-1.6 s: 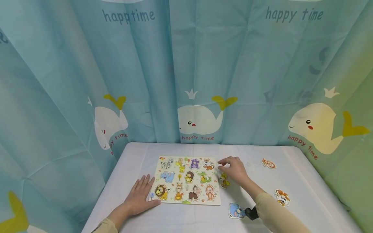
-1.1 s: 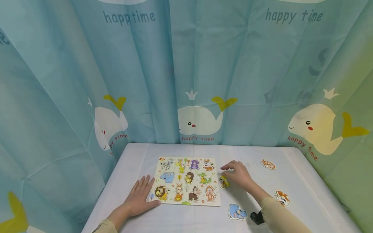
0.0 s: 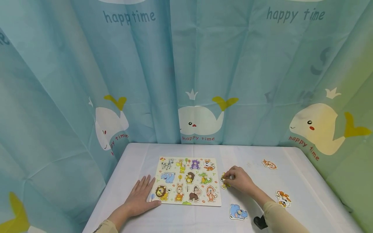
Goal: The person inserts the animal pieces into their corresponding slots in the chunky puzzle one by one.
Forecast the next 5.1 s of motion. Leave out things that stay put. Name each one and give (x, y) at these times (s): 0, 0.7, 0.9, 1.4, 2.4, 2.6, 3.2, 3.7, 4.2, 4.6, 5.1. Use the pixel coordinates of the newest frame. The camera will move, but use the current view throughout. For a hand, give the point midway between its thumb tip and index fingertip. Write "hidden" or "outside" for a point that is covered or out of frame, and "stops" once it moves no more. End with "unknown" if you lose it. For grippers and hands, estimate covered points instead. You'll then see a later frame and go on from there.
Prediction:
yellow giraffe puzzle piece: (226, 183) (225, 182) (225, 183) (228, 180) (232, 176) (231, 176) (232, 176) (232, 177) (232, 177) (230, 173) (219, 166)
right hand: (223, 182) (223, 181) (224, 181) (229, 178) (233, 176) (233, 177) (234, 177) (234, 177) (234, 177) (233, 174) (220, 166)

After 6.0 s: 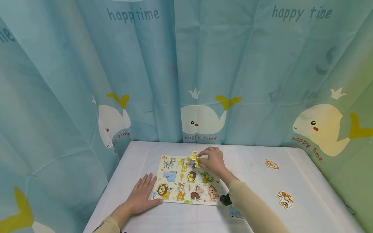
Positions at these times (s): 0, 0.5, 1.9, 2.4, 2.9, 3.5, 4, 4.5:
yellow giraffe puzzle piece: (196, 159) (187, 160) (182, 164) stops
right hand: (197, 159) (189, 159) (184, 164) (184, 165) (184, 165) (188, 161) (199, 161) (210, 167)

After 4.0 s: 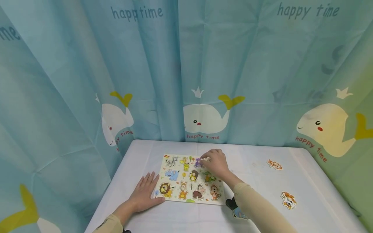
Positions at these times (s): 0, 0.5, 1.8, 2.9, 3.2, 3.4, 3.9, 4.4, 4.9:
blue elephant puzzle piece: (240, 213) (240, 213) (240, 213) (242, 211) (241, 204) (243, 195) (246, 186) stops
right hand: (201, 161) (212, 166) (237, 207) (242, 215) (243, 206) (244, 197) (247, 188) stops

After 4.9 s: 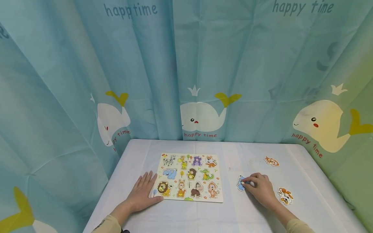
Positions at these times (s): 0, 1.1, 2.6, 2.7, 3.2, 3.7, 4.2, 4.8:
blue elephant puzzle piece: (242, 184) (241, 184) (220, 173) (215, 171) (200, 168) (189, 169) (181, 170) (174, 170)
right hand: (243, 184) (242, 184) (221, 173) (217, 172) (201, 169) (189, 169) (181, 169) (175, 169)

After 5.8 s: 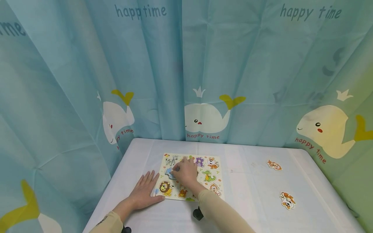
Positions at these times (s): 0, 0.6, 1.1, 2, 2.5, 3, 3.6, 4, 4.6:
right hand: (172, 172) (171, 174) (171, 173) (170, 173) (177, 166) (194, 162) (205, 162) (217, 162) (246, 169)

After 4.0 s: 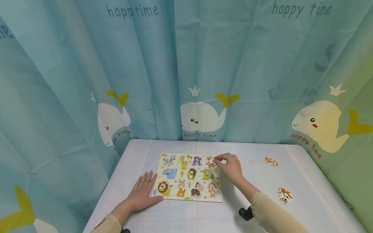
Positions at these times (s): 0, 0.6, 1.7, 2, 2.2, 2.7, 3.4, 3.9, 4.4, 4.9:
orange and white tiger puzzle piece: (284, 195) (284, 195) (284, 195) (284, 196) (284, 196) (283, 196) (282, 193) (278, 191) stops
right hand: (214, 160) (243, 167) (283, 191) (285, 195) (286, 195) (285, 196) (285, 193) (281, 192) stops

